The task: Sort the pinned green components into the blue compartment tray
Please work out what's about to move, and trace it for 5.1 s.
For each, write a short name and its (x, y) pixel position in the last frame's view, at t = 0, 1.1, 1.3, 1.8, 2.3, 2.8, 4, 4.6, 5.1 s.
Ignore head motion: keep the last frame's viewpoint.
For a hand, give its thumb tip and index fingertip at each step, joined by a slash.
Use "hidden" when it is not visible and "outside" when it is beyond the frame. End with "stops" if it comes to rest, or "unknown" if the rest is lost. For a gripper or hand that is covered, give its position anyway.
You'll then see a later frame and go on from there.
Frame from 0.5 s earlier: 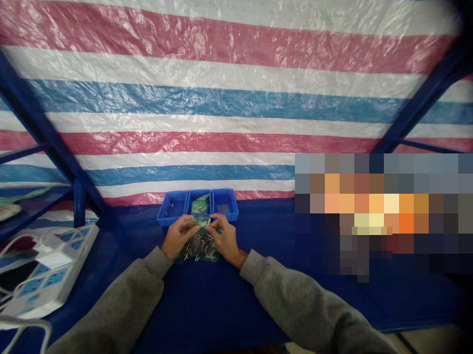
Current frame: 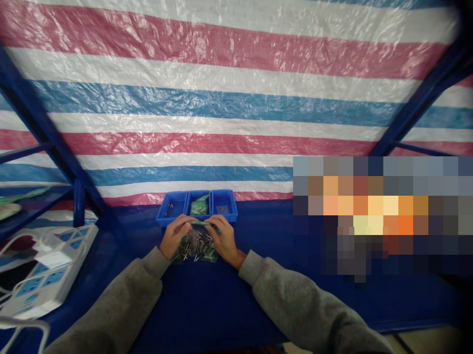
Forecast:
left hand: (191, 224)/(196, 223) (198, 231)/(199, 230) (195, 227)/(193, 216) (198, 230)/(199, 224) (196, 226)/(192, 216) (198, 230)/(199, 223) (196, 230)/(197, 227) (196, 228)/(197, 224) (195, 225)/(193, 215)
right hand: (208, 227)/(204, 224) (208, 227)/(206, 226) (212, 227)/(205, 219) (209, 227)/(206, 226) (210, 228)/(206, 215) (208, 226)/(203, 226) (209, 226)/(205, 220) (206, 229)/(202, 227) (208, 229)/(201, 223)

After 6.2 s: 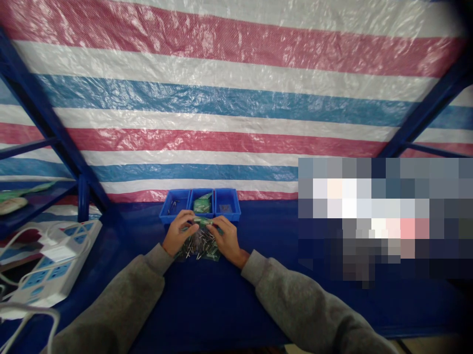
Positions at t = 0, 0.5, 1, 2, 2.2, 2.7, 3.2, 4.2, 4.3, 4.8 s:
small green plastic packet: (202, 222) (202, 214) (199, 206) hidden hidden hidden hidden hidden hidden hidden
left hand: (197, 226)/(198, 223) (188, 217)/(189, 213) (191, 219)/(191, 217) (199, 258)/(202, 223) (195, 266)/(200, 230) (201, 252)/(203, 227) (201, 249)/(203, 226) (201, 248)/(203, 226) (201, 248)/(203, 227) (201, 216)/(204, 213)
right hand: (210, 227)/(207, 225) (212, 213)/(211, 214) (204, 208)/(202, 204) (210, 252)/(213, 220) (208, 262)/(210, 226) (206, 253)/(209, 226) (205, 252)/(210, 225) (210, 234)/(211, 235) (211, 232)/(211, 233) (212, 220)/(209, 221)

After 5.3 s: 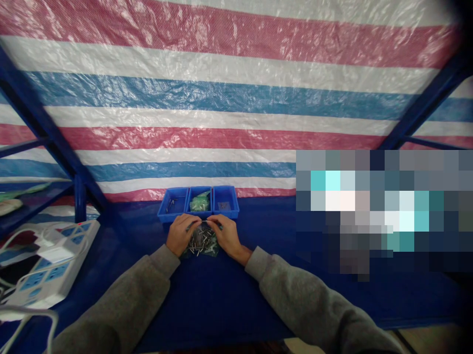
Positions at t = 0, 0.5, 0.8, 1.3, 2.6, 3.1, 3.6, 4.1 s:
left hand: (200, 223)/(201, 223) (200, 223)/(200, 223) (198, 222)/(198, 223) (199, 223)/(201, 223) (196, 222)/(202, 213) (198, 222)/(197, 216) (199, 224)/(199, 218) (198, 224)/(199, 225)

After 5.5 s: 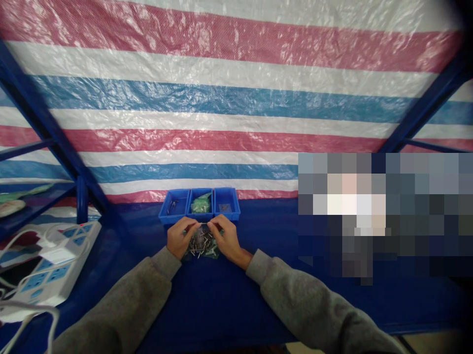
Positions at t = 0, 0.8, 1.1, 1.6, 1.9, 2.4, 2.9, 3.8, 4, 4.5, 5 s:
left hand: (199, 225)/(199, 227) (197, 224)/(201, 220) (199, 225)/(200, 222) (198, 224)/(200, 220) (200, 226)/(199, 220) (198, 226)/(199, 233) (198, 226)/(201, 225) (194, 222)/(199, 214) (197, 224)/(199, 223) stops

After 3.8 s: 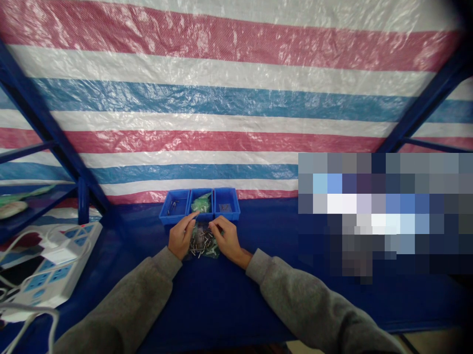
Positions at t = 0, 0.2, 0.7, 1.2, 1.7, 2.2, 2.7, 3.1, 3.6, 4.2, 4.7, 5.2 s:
left hand: (194, 223)/(199, 214) (197, 224)/(199, 223) (198, 224)/(198, 221) (198, 224)/(199, 219) (197, 224)/(199, 227) (192, 222)/(197, 218) (198, 224)/(201, 222) (197, 224)/(200, 218) (199, 225)/(201, 219) (198, 225)/(196, 237) (200, 227)/(200, 220) (198, 225)/(198, 220)
right hand: (212, 224)/(210, 231) (214, 224)/(209, 225) (207, 230)/(205, 231) (212, 224)/(209, 230) (211, 225)/(208, 226) (212, 224)/(206, 224) (213, 224)/(208, 225) (212, 225)/(207, 224) (209, 227)/(207, 230) (209, 227)/(206, 227) (212, 224)/(209, 232) (210, 227)/(207, 220)

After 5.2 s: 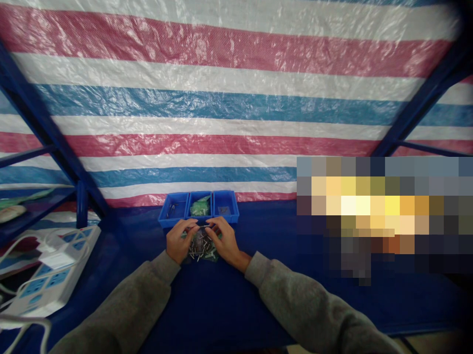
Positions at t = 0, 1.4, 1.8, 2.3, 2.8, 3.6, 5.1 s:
left hand: (198, 228)/(197, 223) (200, 229)/(201, 228) (198, 227)/(199, 228) (197, 226)/(196, 236) (196, 226)/(198, 228) (203, 231)/(203, 233) (201, 231)/(201, 232)
right hand: (209, 230)/(206, 223) (209, 229)/(206, 234) (209, 229)/(205, 225) (209, 231)/(205, 226) (210, 230)/(205, 228) (214, 225)/(206, 225) (212, 227)/(210, 235)

